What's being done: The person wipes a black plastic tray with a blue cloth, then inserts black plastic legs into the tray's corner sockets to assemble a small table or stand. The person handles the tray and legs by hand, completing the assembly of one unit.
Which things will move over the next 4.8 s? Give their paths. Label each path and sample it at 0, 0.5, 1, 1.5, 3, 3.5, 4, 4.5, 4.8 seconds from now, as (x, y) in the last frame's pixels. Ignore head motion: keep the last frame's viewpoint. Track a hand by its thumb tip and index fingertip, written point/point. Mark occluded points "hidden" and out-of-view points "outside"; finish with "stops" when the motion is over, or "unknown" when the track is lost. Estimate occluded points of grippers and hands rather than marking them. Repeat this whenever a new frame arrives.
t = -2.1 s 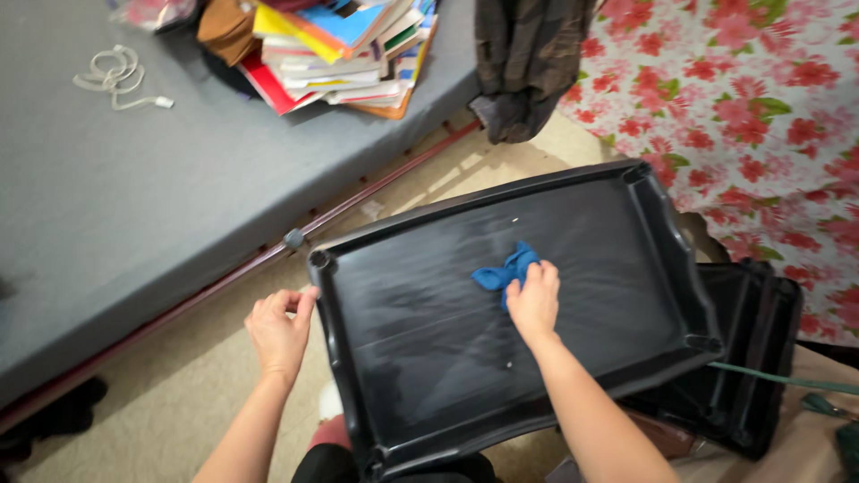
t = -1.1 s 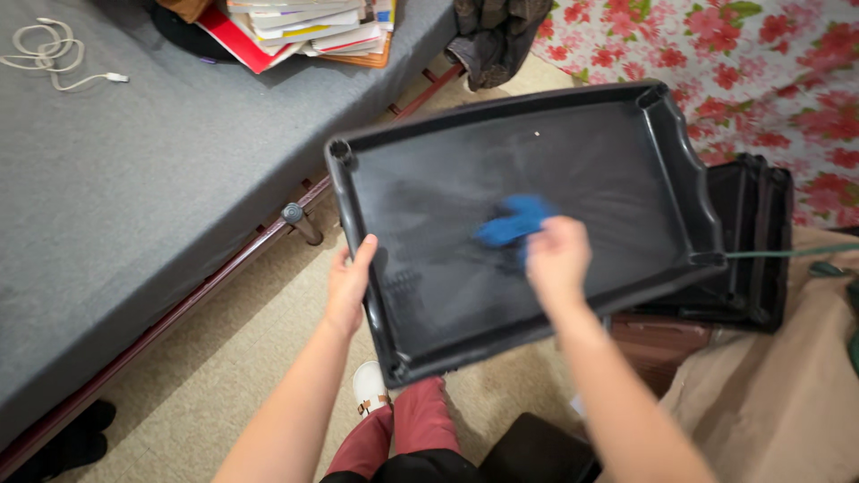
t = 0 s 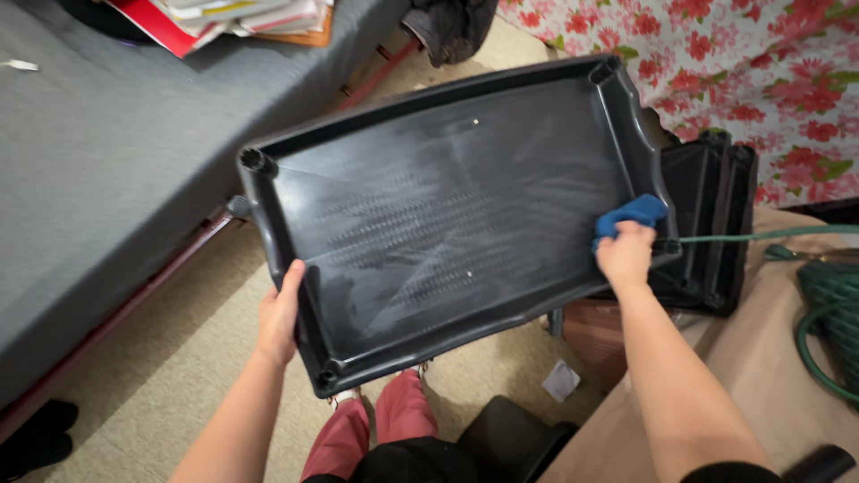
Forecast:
black plastic tray: (459, 217) (463, 223) (466, 222) (474, 220) (486, 215) (484, 228) (480, 227) stops
blue cloth: (629, 217) (518, 277) (556, 248) (380, 274) (380, 166) (541, 102) (294, 189) (350, 212) (334, 287)
left hand: (297, 262)/(305, 274) (301, 267)/(317, 282) (274, 269)/(304, 268) (279, 271)/(306, 276) (279, 238)/(298, 252) (283, 240)/(294, 254) (282, 240)/(293, 258) (292, 251)/(289, 245) (300, 250)/(302, 240)
right hand: (607, 235)/(623, 222) (484, 291)/(496, 291) (553, 246)/(562, 243) (399, 278)/(400, 264) (401, 194)/(392, 184) (519, 121)/(526, 120) (315, 227)/(301, 220) (359, 219)/(347, 207) (357, 323)/(351, 321)

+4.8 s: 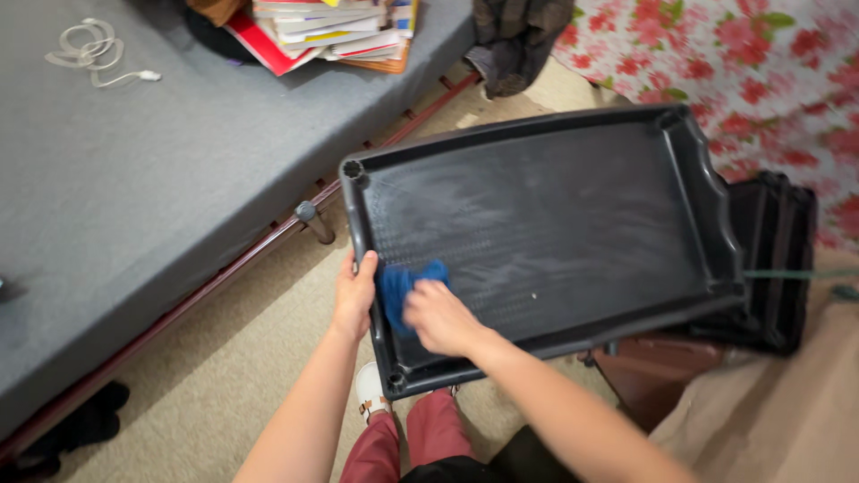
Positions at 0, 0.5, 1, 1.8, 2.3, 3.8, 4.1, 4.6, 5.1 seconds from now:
black plastic tray: (541, 244) (523, 236) (524, 242) (512, 248) (519, 253) (516, 261) (508, 274) (517, 259) (575, 216)
blue cloth: (404, 288) (574, 270) (445, 331) (603, 369) (556, 299) (547, 349) (650, 361) (538, 401) (639, 388)
left hand: (373, 252)/(371, 243) (365, 250)/(361, 240) (366, 253)/(353, 245) (362, 262)/(350, 252) (359, 267)/(344, 258) (363, 265)/(355, 262) (380, 270)/(379, 279) (386, 267)/(383, 254) (405, 221)/(412, 211)
right hand: (425, 324)/(420, 322) (550, 290)/(567, 286) (424, 356)/(419, 347) (610, 326)/(600, 323) (531, 333)/(542, 329) (553, 309)/(548, 306) (683, 318)/(677, 324) (585, 351)/(570, 350) (746, 348)/(690, 322)

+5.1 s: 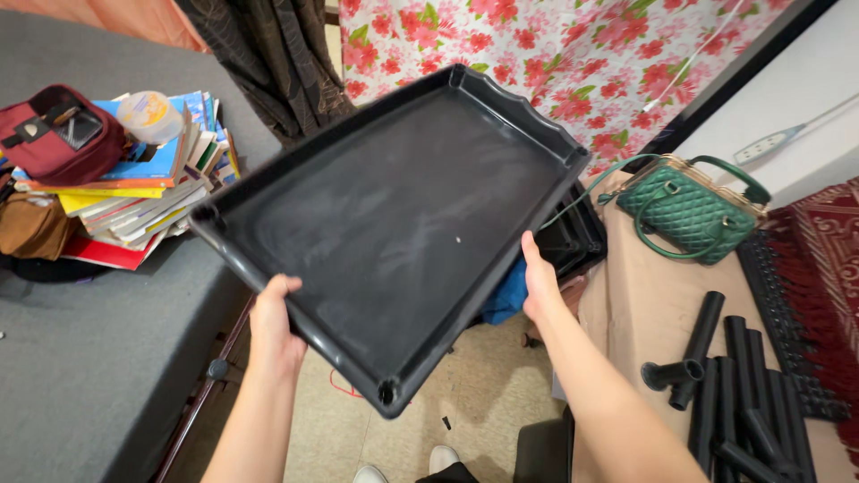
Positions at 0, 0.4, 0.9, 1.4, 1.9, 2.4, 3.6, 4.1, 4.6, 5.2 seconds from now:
black plastic tray: (396, 221) (408, 193) (467, 165) (516, 171) (505, 203) (496, 224) (513, 227) (503, 226) stops
blue cloth: (506, 295) (503, 293) (557, 304) (572, 208) (525, 201) hidden (562, 270) (566, 259) (512, 270) (533, 309)
black plastic tray with legs: hidden (344, 279) (344, 279) (344, 279) (344, 279) (345, 270) (388, 252) stops
left hand: (297, 278)/(300, 272) (350, 173)/(329, 158) (487, 118)/(425, 70) (561, 120)/(498, 88) (538, 147)/(500, 130) (482, 196)/(460, 193) (483, 234)/(467, 235) (496, 227)/(489, 236) (515, 258)/(510, 247) (557, 271)/(554, 259)
right hand: (527, 235)/(507, 242) (523, 232)/(509, 237) (544, 238)/(550, 254) (571, 160)/(558, 153) (532, 196)/(539, 181) (516, 212)/(516, 207) (564, 233)/(569, 228) (575, 223)/(574, 215) (555, 235)/(548, 228) (558, 306)/(561, 296)

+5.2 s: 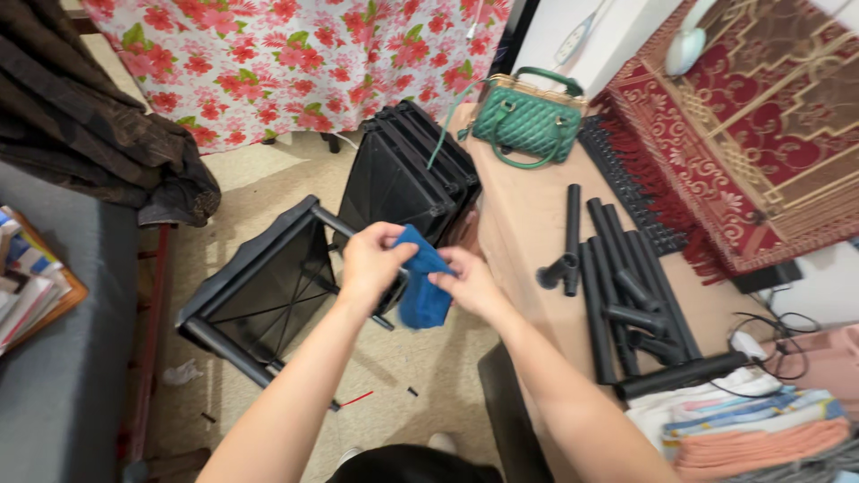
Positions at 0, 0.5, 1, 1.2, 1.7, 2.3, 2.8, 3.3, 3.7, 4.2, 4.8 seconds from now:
blue cloth: (423, 279) (545, 170) (567, 192) stops
black plastic tray with legs: (258, 288) (258, 288) (258, 288) (258, 288) (275, 248) (250, 260) (179, 318) (155, 317) (170, 320) (199, 319) (242, 321)
black plastic tube leg: (231, 353) (231, 353) (231, 353) (231, 353) (277, 339) (242, 303) (219, 298) (222, 278) (201, 326) (286, 290) (345, 275)
left hand: (414, 248)/(407, 235) (428, 249)/(431, 263) (317, 322)/(310, 323) (265, 345)/(261, 346) (192, 340)/(190, 338) (206, 344)/(180, 326) (169, 325)/(157, 323) (112, 289)/(112, 320) (96, 300)/(112, 317) (153, 277)/(157, 298) (205, 268)/(203, 288)
right hand: (434, 276)/(435, 263) (573, 176)/(598, 144) (435, 260)/(434, 247) (384, 283)/(386, 269) (270, 347)/(286, 320) (261, 328)/(278, 318) (243, 323)/(248, 317) (238, 288)/(243, 263) (235, 330)/(230, 342) (306, 309)/(313, 270) (381, 293)/(386, 268)

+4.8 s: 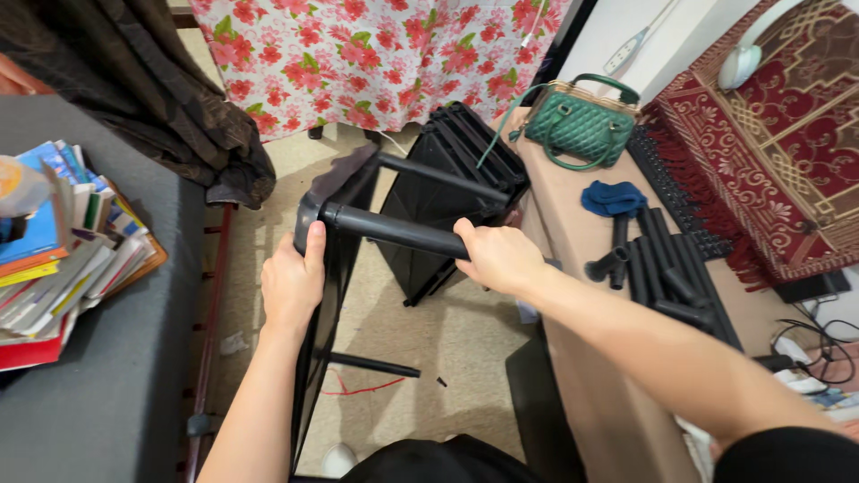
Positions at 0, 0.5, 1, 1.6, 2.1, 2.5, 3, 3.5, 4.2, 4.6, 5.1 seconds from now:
black plastic tray with legs: (329, 282) (380, 295) (402, 303) (415, 316) (400, 303) (360, 308) (318, 320) (312, 335) (330, 324) (356, 311) (390, 310)
black plastic tube leg: (436, 241) (507, 268) (511, 258) (524, 275) (535, 265) (455, 262) (437, 264) (410, 262) (432, 280) (459, 266) (498, 260)
left hand: (319, 226)/(307, 246) (365, 235)/(351, 255) (395, 249)/(374, 269) (405, 261)/(387, 280) (388, 251)/(369, 270) (339, 262)/(328, 277) (288, 273)/(284, 291) (285, 273)/(281, 291) (293, 275)/(294, 293) (334, 267)/(324, 281) (373, 265)/(358, 279)
right hand: (459, 265)/(464, 242) (524, 288)/(522, 306) (541, 294)/(553, 264) (576, 307)/(573, 296) (560, 264)/(556, 277) (517, 282)/(523, 263) (475, 265)/(478, 278) (473, 279)/(486, 259) (496, 294)/(508, 299) (524, 290)/(536, 263) (565, 280)/(576, 269)

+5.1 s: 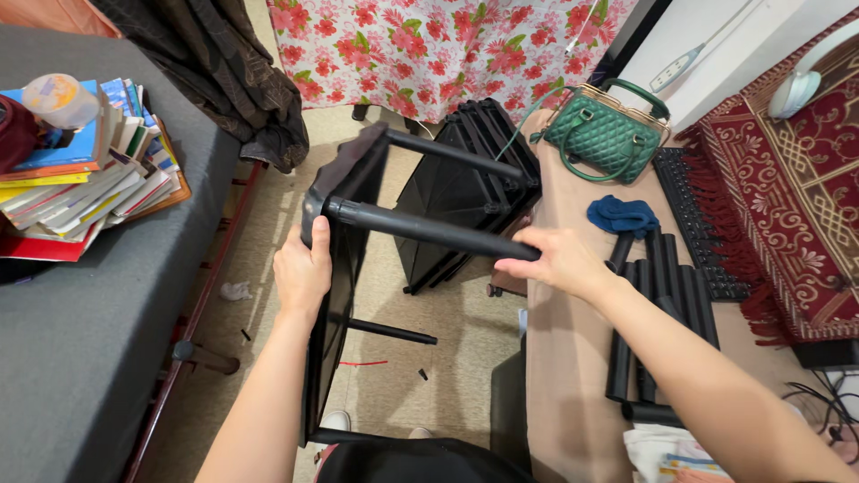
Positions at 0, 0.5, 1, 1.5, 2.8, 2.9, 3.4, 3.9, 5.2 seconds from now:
black plastic tray with legs: (338, 268) (358, 261) (376, 275) (380, 273) (370, 295) (357, 304) (312, 291) (262, 292) (213, 276)
black plastic tube leg: (436, 232) (629, 214) (621, 229) (610, 235) (667, 262) stops
left hand: (320, 217)/(313, 233) (345, 214)/(332, 233) (361, 230)/(348, 251) (368, 230)/(351, 253) (384, 292)/(370, 296) (372, 306)/(365, 308) (311, 208)/(304, 213) (281, 260)/(282, 238) (222, 224)/(214, 244)
right hand: (504, 265)/(520, 258) (616, 251)/(620, 247) (628, 264)/(646, 249) (621, 275)/(637, 247) (363, 237)/(373, 253) (353, 253)/(367, 266) (315, 311)/(340, 308) (403, 211)/(399, 174) (378, 280)/(380, 277)

